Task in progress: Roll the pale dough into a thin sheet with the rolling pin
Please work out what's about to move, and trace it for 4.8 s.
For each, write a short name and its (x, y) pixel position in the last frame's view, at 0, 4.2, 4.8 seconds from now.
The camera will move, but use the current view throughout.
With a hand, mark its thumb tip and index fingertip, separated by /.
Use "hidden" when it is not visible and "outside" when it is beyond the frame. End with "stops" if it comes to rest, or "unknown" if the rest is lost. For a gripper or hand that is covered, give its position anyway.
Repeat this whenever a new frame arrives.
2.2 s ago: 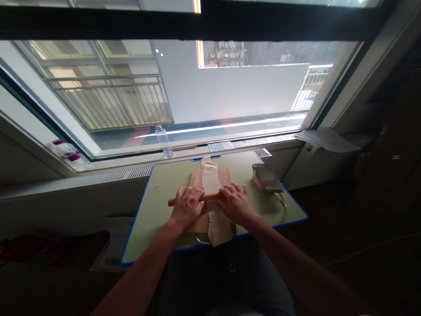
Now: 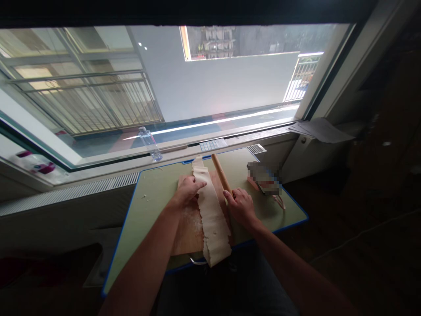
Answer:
wooden rolling pin: (223, 179) (190, 173) (190, 173)
pale dough sheet: hidden (151, 145) (215, 132)
right hand: (226, 191)/(229, 200) (200, 185)/(200, 187) (190, 185)/(186, 170)

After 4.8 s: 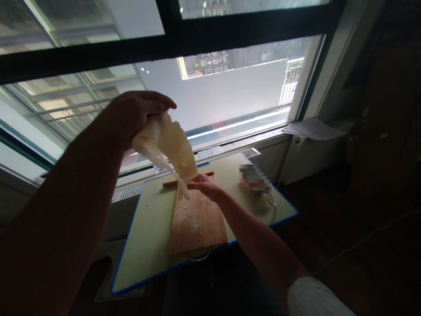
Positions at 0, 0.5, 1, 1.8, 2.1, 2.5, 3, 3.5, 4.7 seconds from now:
pale dough sheet: (168, 145) (180, 148) (205, 175) (218, 173) (215, 180) (203, 209) (191, 206) (189, 210) (189, 175)
left hand: (171, 111)/(174, 108) (168, 120)/(170, 116) (196, 141)/(197, 140) (200, 152)/(201, 150) (182, 195)/(184, 192) (196, 216)/(212, 207) (187, 202)/(192, 202) (186, 195)/(186, 195) (194, 201)/(195, 201)
right hand: (183, 189)/(181, 177) (218, 186)/(214, 188) (235, 203)/(234, 208) (246, 182)/(243, 178) (235, 159)/(235, 162) (204, 179)/(214, 176) (203, 171)/(211, 172) (198, 173)/(200, 171) (189, 144)/(191, 145)

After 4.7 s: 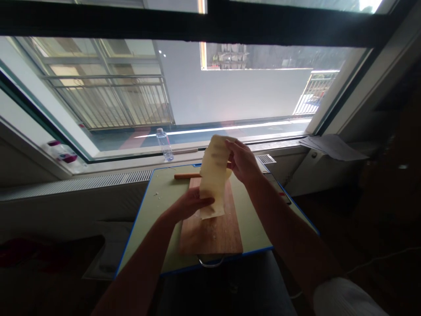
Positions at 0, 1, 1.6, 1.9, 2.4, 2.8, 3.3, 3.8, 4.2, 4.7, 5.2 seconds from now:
wooden rolling pin: (198, 176) (198, 176) (198, 176) (198, 176) (198, 176) (198, 176) (198, 176) (198, 176) (198, 173) (204, 164) (206, 186)
pale dough sheet: (214, 174) (206, 209) (212, 227) (211, 226) (206, 228) (208, 219) (207, 230) (206, 231) (206, 227) (206, 232) (207, 236)
left hand: (216, 203)/(214, 202) (207, 220)/(202, 200) (211, 210)/(207, 215) (200, 221)/(197, 225) (196, 215)/(194, 217) (213, 211)/(208, 206) (209, 211)/(205, 202) (204, 199)/(204, 196) (210, 195)/(209, 187) (204, 189)/(204, 184) (201, 179)/(201, 173)
right hand: (221, 141)/(220, 141) (213, 192)/(213, 183) (209, 227)/(208, 232) (228, 204)/(230, 209) (222, 186)/(221, 184) (212, 172)/(211, 173) (215, 173)/(214, 170) (213, 174)/(212, 169) (209, 174)/(207, 171) (215, 171)/(215, 169) (214, 186)/(215, 180)

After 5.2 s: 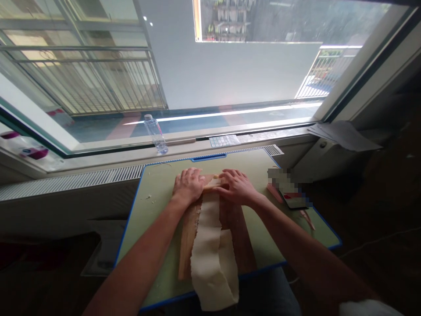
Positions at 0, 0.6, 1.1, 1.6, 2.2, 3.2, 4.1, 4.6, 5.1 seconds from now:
wooden rolling pin: (209, 187) (209, 180) (210, 185) (209, 178) (208, 175) (210, 192) (209, 188) (211, 199) (210, 180)
left hand: (202, 177)/(201, 169) (201, 165)/(200, 166) (202, 173)/(200, 174) (201, 166)/(199, 170) (202, 162)/(196, 166) (205, 182)/(204, 171) (203, 174)/(202, 167) (206, 189)/(202, 177) (206, 164)/(203, 160)
right hand: (217, 186)/(218, 177) (213, 167)/(217, 163) (218, 174)/(221, 172) (215, 166)/(218, 166) (214, 158)/(218, 159) (216, 180)/(217, 170) (218, 174)/(221, 164) (219, 191)/(223, 179) (214, 167)/(222, 161)

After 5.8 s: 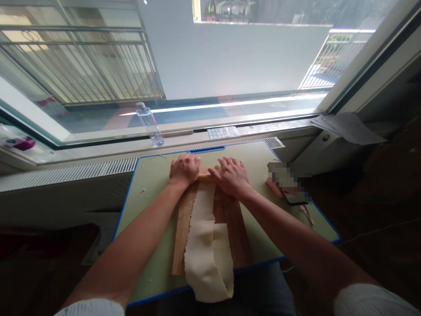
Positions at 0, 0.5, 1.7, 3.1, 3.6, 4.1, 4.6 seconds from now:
left hand: (198, 157)/(198, 161) (206, 174)/(206, 164) (201, 178)/(198, 181) (202, 159)/(199, 157) (201, 169)/(198, 164) (201, 164)/(199, 160) (203, 155)/(199, 153)
right hand: (211, 168)/(218, 160) (220, 174)/(222, 171) (223, 187)/(222, 180) (209, 160)/(215, 160) (213, 171)/(218, 164) (212, 165)/(217, 160) (211, 155)/(217, 155)

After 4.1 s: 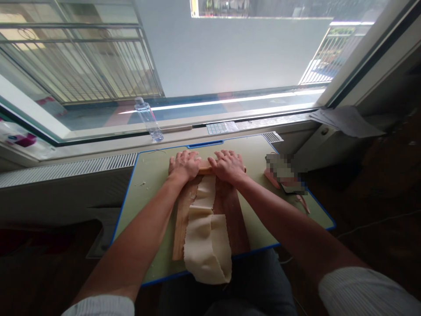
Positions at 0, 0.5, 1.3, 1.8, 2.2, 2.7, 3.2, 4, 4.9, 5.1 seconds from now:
wooden rolling pin: (206, 171) (206, 167) (205, 171) (206, 165) (205, 176) (224, 170) (226, 164) (201, 180) (200, 171) (201, 176)
left hand: (199, 158)/(198, 154) (201, 150)/(198, 148) (199, 159)/(197, 155) (200, 149)/(196, 146) (199, 167)/(197, 165) (195, 163)/(196, 158) unknown
right hand: (210, 158)/(215, 154) (209, 149)/(215, 149) (211, 159)/(215, 155) (209, 149)/(215, 147) (210, 172)/(214, 164) (233, 180)/(234, 180) (236, 176)/(237, 175) (209, 182)/(209, 175) (205, 155)/(212, 149) (207, 163)/(214, 155)

